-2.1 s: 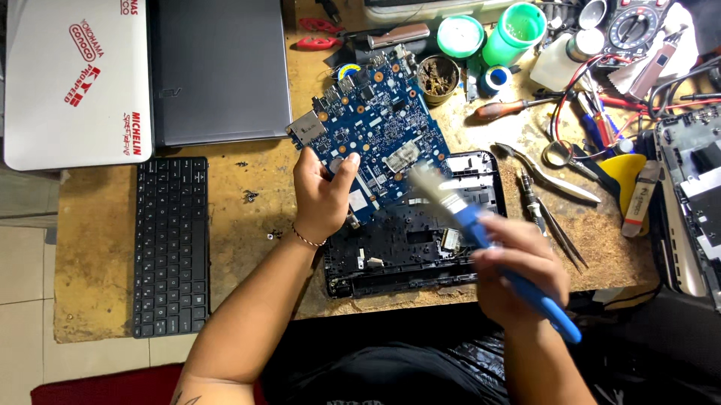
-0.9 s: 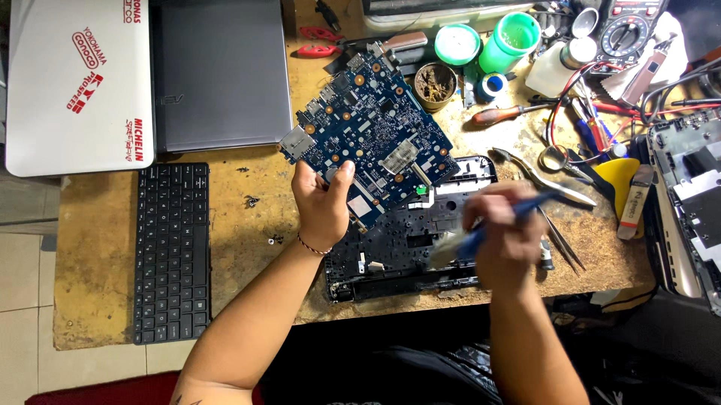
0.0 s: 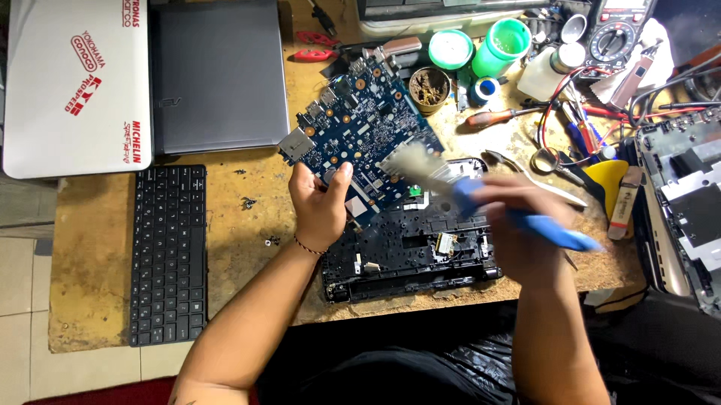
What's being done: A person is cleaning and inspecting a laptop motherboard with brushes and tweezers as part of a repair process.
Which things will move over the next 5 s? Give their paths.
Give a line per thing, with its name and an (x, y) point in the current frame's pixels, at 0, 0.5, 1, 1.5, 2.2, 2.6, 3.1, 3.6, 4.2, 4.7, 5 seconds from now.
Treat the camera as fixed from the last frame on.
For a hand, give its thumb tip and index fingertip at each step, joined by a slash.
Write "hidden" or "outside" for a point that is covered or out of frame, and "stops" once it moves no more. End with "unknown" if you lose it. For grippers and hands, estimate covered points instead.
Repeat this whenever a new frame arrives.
blue laptop motherboard: (362, 137) (368, 137) (386, 160) (388, 166) (395, 168) (398, 169) (381, 158) (366, 145) (368, 144) (359, 143) (367, 152)
blue-handled paintbrush: (482, 197) (469, 252) (528, 183) (500, 199) (466, 218) (522, 172) (504, 193) (467, 210) (458, 211) (625, 203) (627, 188)
left hand: (347, 170)/(330, 190) (348, 168)/(330, 192) (365, 179)/(333, 195) (369, 184)/(335, 199) (367, 188)/(352, 202) (368, 182)/(351, 199) (358, 176)/(336, 195) (349, 169)/(331, 188) (349, 169)/(332, 188) (343, 165)/(316, 184) (349, 173)/(318, 189)
right hand: (493, 207)/(486, 206) (461, 258)/(443, 245) (504, 188)/(511, 186) (491, 206)/(490, 203) (472, 206)/(477, 213) (500, 184)/(501, 189) (481, 204)/(480, 208) (469, 215)/(469, 219) (461, 216)/(456, 217) (651, 186)/(625, 193) (621, 172)/(620, 194)

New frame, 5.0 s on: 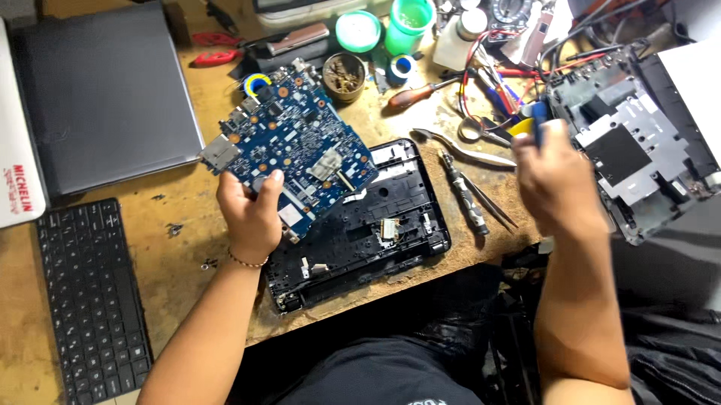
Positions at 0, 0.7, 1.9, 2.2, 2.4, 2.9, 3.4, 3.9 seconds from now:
blue laptop motherboard: (291, 149) (293, 151) (285, 146) (291, 148) (289, 143) (285, 136) stops
blue-handled paintbrush: (541, 141) (498, 146) (490, 177) stops
metal tweezers: (488, 204) (488, 204) (512, 170) (411, 194) (388, 201) (374, 201) stops
left hand: (275, 174)/(246, 197) (279, 177)/(255, 200) (261, 174)/(249, 184) (272, 174)/(260, 180) (276, 173)/(260, 181) (280, 173)/(266, 168) stops
right hand: (532, 127)/(537, 147) (483, 148)/(499, 159) (499, 177)/(510, 169) (399, 191)/(393, 189) (338, 201)/(356, 191) (323, 189)/(340, 187) (324, 183)/(334, 187) (326, 181)/(334, 186)

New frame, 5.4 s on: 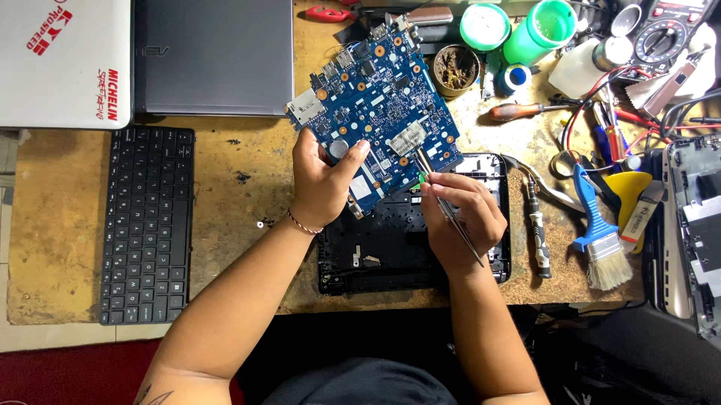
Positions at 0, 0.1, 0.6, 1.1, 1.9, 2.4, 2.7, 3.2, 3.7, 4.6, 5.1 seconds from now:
blue laptop motherboard: (373, 116) (374, 116) (374, 115) (374, 116) (377, 118) (379, 119) (379, 120) (372, 122) (370, 116) (380, 124) (387, 129)
blue-handled paintbrush: (597, 227) (597, 227) (597, 227) (597, 227) (597, 227) (597, 227) (597, 227) (597, 227) (597, 227) (612, 224) (646, 255)
metal tweezers: (449, 213) (451, 213) (453, 215) (451, 215) (456, 214) (460, 216) (459, 214) hidden (605, 232) (583, 241) (583, 241)
left hand: (354, 155)/(340, 141) (355, 155)/(341, 140) (357, 155)/(341, 145) (355, 156)/(339, 141) (359, 158)/(344, 141) (362, 155)/(342, 147) (362, 156)/(344, 147) (357, 154)/(339, 145) (346, 157)/(333, 141) (366, 151)/(333, 160) (375, 157)/(335, 167)
right hand: (419, 181)/(427, 191) (420, 181)/(428, 190) (420, 181)/(430, 189) (421, 181)/(429, 193) (423, 180)/(431, 191) (423, 180)/(432, 189) (423, 180)/(431, 188) (609, 221)/(566, 213) (558, 233)/(568, 232) (592, 225)/(612, 220) (590, 234)/(606, 233)

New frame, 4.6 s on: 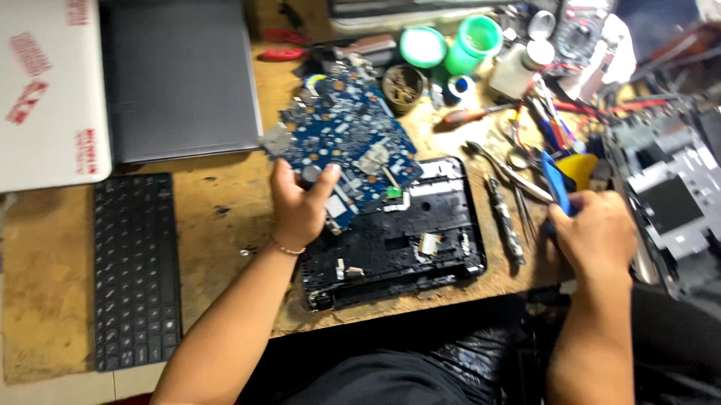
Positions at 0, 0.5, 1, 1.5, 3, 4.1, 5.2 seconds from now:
blue laptop motherboard: (341, 143) (349, 147) (346, 145) (348, 145) (364, 166) (364, 160) (350, 145)
blue-handled paintbrush: (562, 202) (533, 215) (432, 203) (413, 200) (399, 211) (443, 206) (425, 253)
left hand: (332, 169)/(303, 181) (341, 173)/(307, 187) (344, 176)/(309, 193) (339, 173)/(306, 192) (318, 166)/(326, 194) (309, 164)/(323, 188) (297, 164)/(313, 187)
right hand: (551, 207)/(569, 201) (528, 210)/(541, 207) (435, 194)/(444, 201) (427, 204)/(430, 214) (408, 212)/(413, 212) (416, 217)/(419, 217) (410, 258)/(412, 254)

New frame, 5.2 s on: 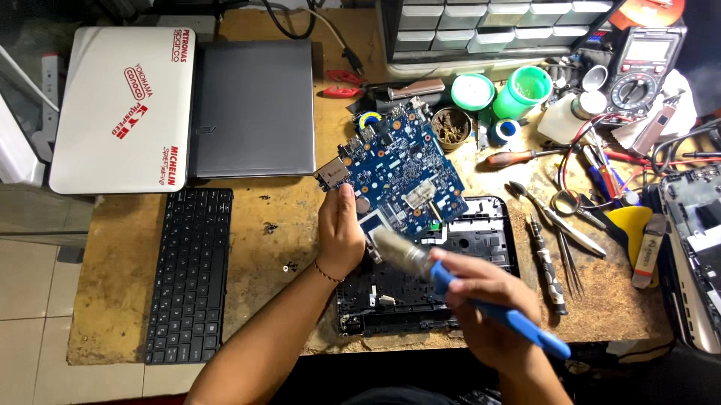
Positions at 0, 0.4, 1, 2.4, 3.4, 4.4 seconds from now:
blue-handled paintbrush: (462, 289) (535, 243) (695, 252) (600, 231) stops
metal tweezers: (569, 261) (569, 261) (569, 261) (648, 239) (481, 219) (468, 226)
left hand: (343, 191)/(355, 213) (347, 193)/(357, 217) (342, 192)/(344, 214) (381, 213)/(350, 220) (373, 217)/(353, 202) (383, 226)/(362, 209)
right hand: (444, 293)/(446, 289) (498, 240)/(497, 249) (656, 240)/(698, 220) (642, 241)/(652, 230) (441, 204)/(454, 199) (433, 206)/(443, 213)

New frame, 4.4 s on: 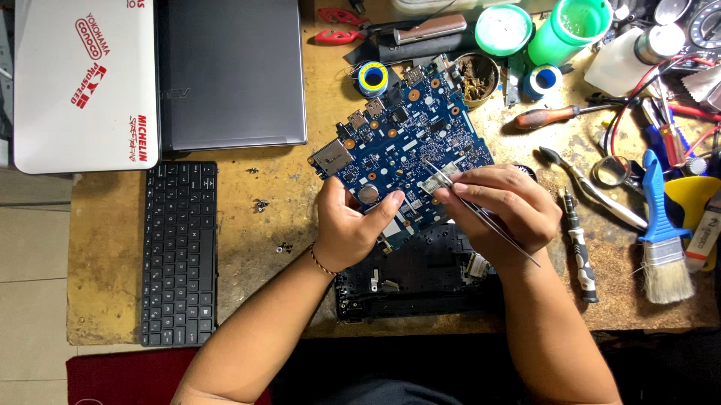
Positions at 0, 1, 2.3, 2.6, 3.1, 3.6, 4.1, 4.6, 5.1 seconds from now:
left hand: (384, 201)/(360, 180) (380, 201)/(361, 180) (389, 201)/(371, 180) (389, 202)/(371, 181) (389, 206)/(370, 181) (400, 201)/(379, 174) (398, 205)/(379, 181) (400, 206)/(379, 178) (394, 208)/(376, 186)

